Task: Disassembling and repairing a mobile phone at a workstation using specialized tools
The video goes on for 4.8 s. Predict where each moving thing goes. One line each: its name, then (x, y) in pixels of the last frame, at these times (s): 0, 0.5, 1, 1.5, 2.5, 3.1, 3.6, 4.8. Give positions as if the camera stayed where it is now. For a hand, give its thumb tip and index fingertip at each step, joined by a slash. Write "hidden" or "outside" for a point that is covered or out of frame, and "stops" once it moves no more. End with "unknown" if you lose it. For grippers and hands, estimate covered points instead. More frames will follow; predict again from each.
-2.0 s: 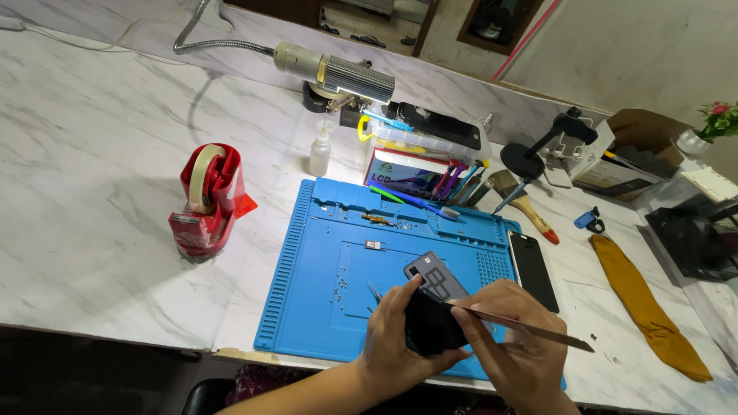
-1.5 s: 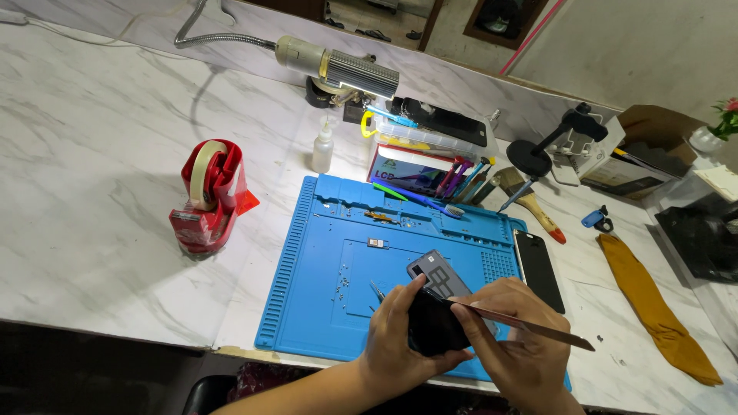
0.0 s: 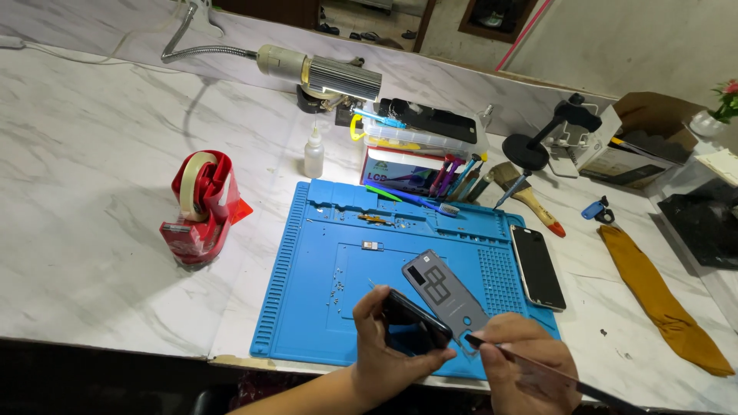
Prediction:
opened smartphone with exposed battery: (415, 320) (409, 313) (399, 308) (402, 318) (380, 325) (358, 328) (359, 323) (383, 300)
flat metal pry tool: (556, 376) (510, 368) (445, 374) (464, 374) hidden (496, 283) stops
black precision screwdriver: (368, 297) (368, 297) (368, 297) (368, 297) (368, 297) (368, 297) (447, 297) (477, 293)
left hand: (448, 353)/(387, 291) (441, 341)/(376, 282) (429, 325)/(372, 290) (432, 331)/(377, 300) (366, 348)/(330, 261) (335, 295)/(372, 251) (370, 287)/(389, 256) (414, 272)/(432, 267)
right hand: (485, 344)/(505, 341) (459, 334)/(478, 348) (429, 334)/(443, 368) (437, 341)/(454, 379) (440, 383)/(441, 345) (409, 333)/(420, 299) (428, 315)/(427, 296) (440, 316)/(442, 287)

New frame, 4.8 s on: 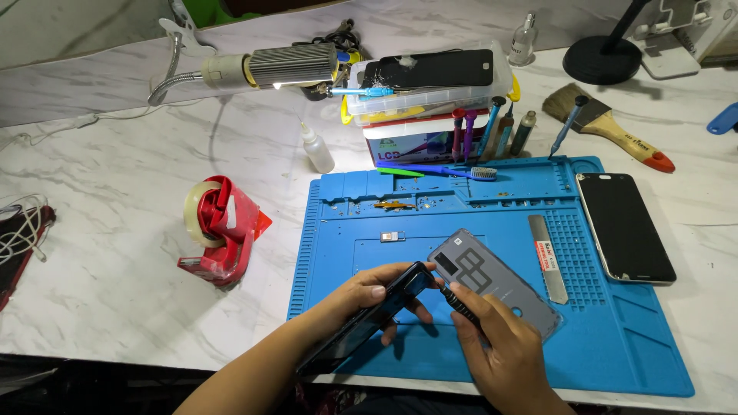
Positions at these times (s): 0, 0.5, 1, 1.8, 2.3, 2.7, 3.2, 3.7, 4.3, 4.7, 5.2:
opened smartphone with exposed battery: (364, 320) (369, 326) (373, 331) (373, 334) (370, 333) (371, 336) (341, 305) (291, 357) (277, 343) (254, 364) (266, 356)
black precision screwdriver: (464, 309) (464, 312) (471, 318) (470, 318) (465, 315) (465, 319) (396, 323) (357, 329) (321, 310) (317, 323) (312, 343)
left hand: (385, 290)/(435, 266) (393, 302)/(426, 258) (399, 311)/(428, 264) (397, 310)/(427, 265) (394, 309)/(424, 264) (398, 312)/(425, 267) (350, 288)/(368, 228) (268, 376)/(288, 282) (279, 367)/(257, 294) (235, 390)/(235, 309) (277, 389)/(252, 329)
right hand: (457, 320)/(455, 285) (457, 321)/(458, 290) (450, 333)/(472, 306) (462, 328)/(500, 276) (466, 322)/(470, 292) (464, 325)/(461, 301) (427, 331)/(412, 306) (415, 331)/(380, 306) (402, 324)/(404, 304) (401, 319)/(399, 326) (462, 292)/(464, 282)

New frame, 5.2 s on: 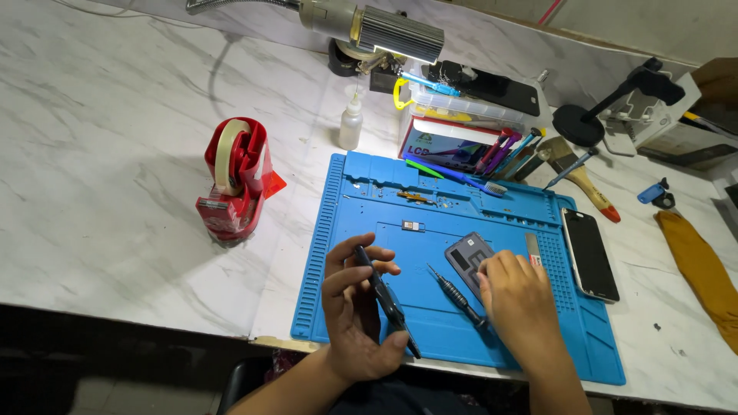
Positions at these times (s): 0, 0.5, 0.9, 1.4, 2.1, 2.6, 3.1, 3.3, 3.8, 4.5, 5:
opened smartphone with exposed battery: (386, 300) (424, 303) (431, 313) (439, 319) (449, 322) (450, 321) (451, 323) (449, 321) (449, 317) (425, 304) (412, 292)
black phone midframe: hidden hidden hidden hidden hidden hidden hidden (466, 320) (467, 313) (482, 306) (490, 314)
left hand: (402, 332)/(368, 272) (444, 350)/(423, 296) (455, 368)/(439, 322) (457, 367)/(445, 319) (467, 361)/(460, 315) (469, 358)/(459, 316) (470, 365)/(455, 319) (467, 366)/(457, 321) (470, 358)/(454, 320) (435, 332)/(417, 288) (409, 309)/(392, 271)
right hand: (477, 280)/(480, 272) (460, 323)/(463, 297) (451, 373)/(449, 357) (463, 370)/(463, 351) (471, 366)/(475, 348) (472, 365)/(479, 355) (469, 364)/(467, 357) (478, 356)/(467, 355) (477, 359)/(472, 334) (509, 333)/(535, 301) (519, 345)/(536, 293)

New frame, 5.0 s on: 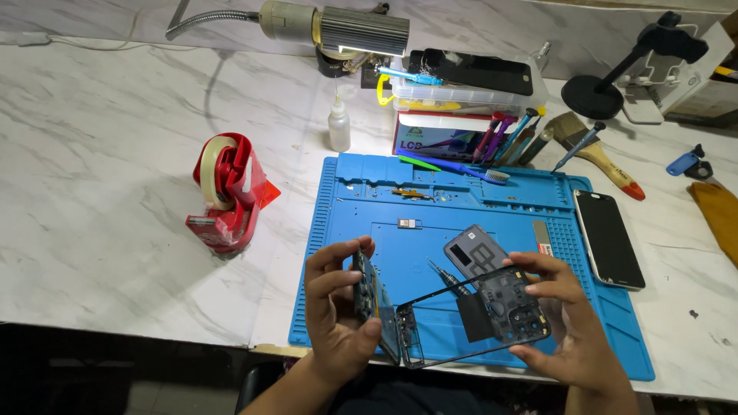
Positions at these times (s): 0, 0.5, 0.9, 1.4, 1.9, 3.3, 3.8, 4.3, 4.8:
opened smartphone with exposed battery: (376, 302) (301, 302) (226, 318) (218, 324) (333, 326) (444, 287) stops
black phone midframe: (475, 317) (469, 323) (355, 268) (290, 255) (300, 258) stops
black precision screwdriver: (457, 287) (457, 287) (457, 287) (457, 287) (450, 294) (486, 299) (514, 275) (523, 282) (548, 247)
gray phone back cover: (488, 267) (488, 267) (488, 267) (488, 267) (488, 267) (488, 267) (501, 266) (499, 264) (530, 230)
left hand: (372, 320)/(355, 281) (231, 316)/(235, 274) (101, 375)/(108, 315) (92, 381)/(97, 326) (247, 326)/(262, 289) (456, 352)/(461, 352) (447, 350)/(444, 350) (440, 344)/(431, 346) (392, 263)/(397, 257)
right hand: (513, 347)/(527, 291) (522, 355)/(518, 296) (386, 317)/(412, 277) (336, 319)/(324, 262) (462, 306)/(460, 279) (467, 306)/(466, 288) (490, 302)/(510, 272) (491, 305)/(529, 275) (528, 255)/(561, 246)

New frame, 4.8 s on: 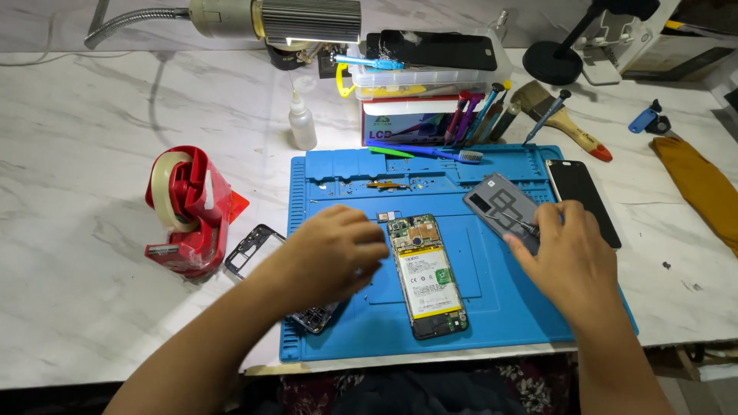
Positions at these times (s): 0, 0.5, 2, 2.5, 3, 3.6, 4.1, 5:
black phone midframe: (274, 277) (297, 288) (339, 207) (332, 210) (321, 216) stops
black precision screwdriver: (530, 229) hidden (459, 241) stops
gray phone back cover: (513, 219) hidden (545, 223) stops
green plastic spudger: (391, 152) (391, 152) (391, 152) hidden hidden (435, 166) (430, 163) (440, 167)
left hand: (378, 269)/(383, 263) (306, 262)/(305, 253) (318, 189)/(319, 186) (326, 187)/(324, 185) (334, 174)/(352, 166) (396, 168)/(399, 170) (405, 178)/(403, 177) (421, 195)/(414, 194)
right hand: (512, 238)/(543, 224) (461, 197)/(458, 189) (475, 173)/(468, 168) (380, 150)/(379, 155) (423, 186)/(419, 182) (460, 142)/(455, 142) (461, 145)/(454, 147) (438, 165)/(442, 157)

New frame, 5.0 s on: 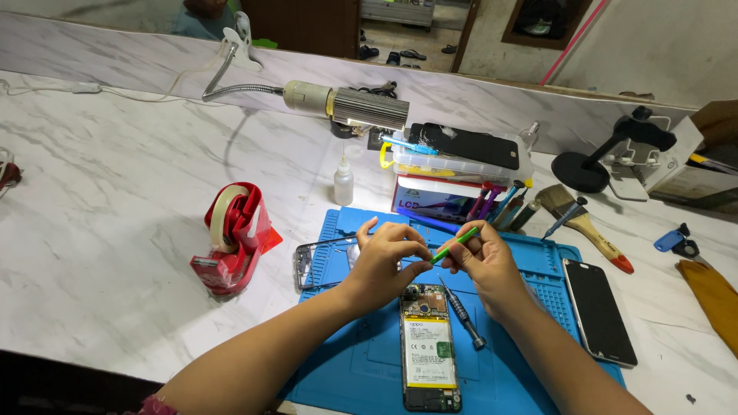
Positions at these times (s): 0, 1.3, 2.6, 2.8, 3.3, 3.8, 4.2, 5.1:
green plastic spudger: (454, 244) (434, 271) hidden hidden (421, 290) (411, 305) (413, 300) hidden
left hand: (433, 265)/(427, 263) (412, 274)/(411, 273) (408, 283)/(409, 277) (408, 280)/(409, 275) (403, 274)/(404, 268) stops
right hand: (453, 242)/(458, 236) (433, 258)/(439, 246) (411, 304)/(409, 301) (413, 297)/(407, 293) (416, 278)/(412, 262) (407, 297)/(399, 293) (406, 300)/(401, 293) (405, 300)/(400, 300)

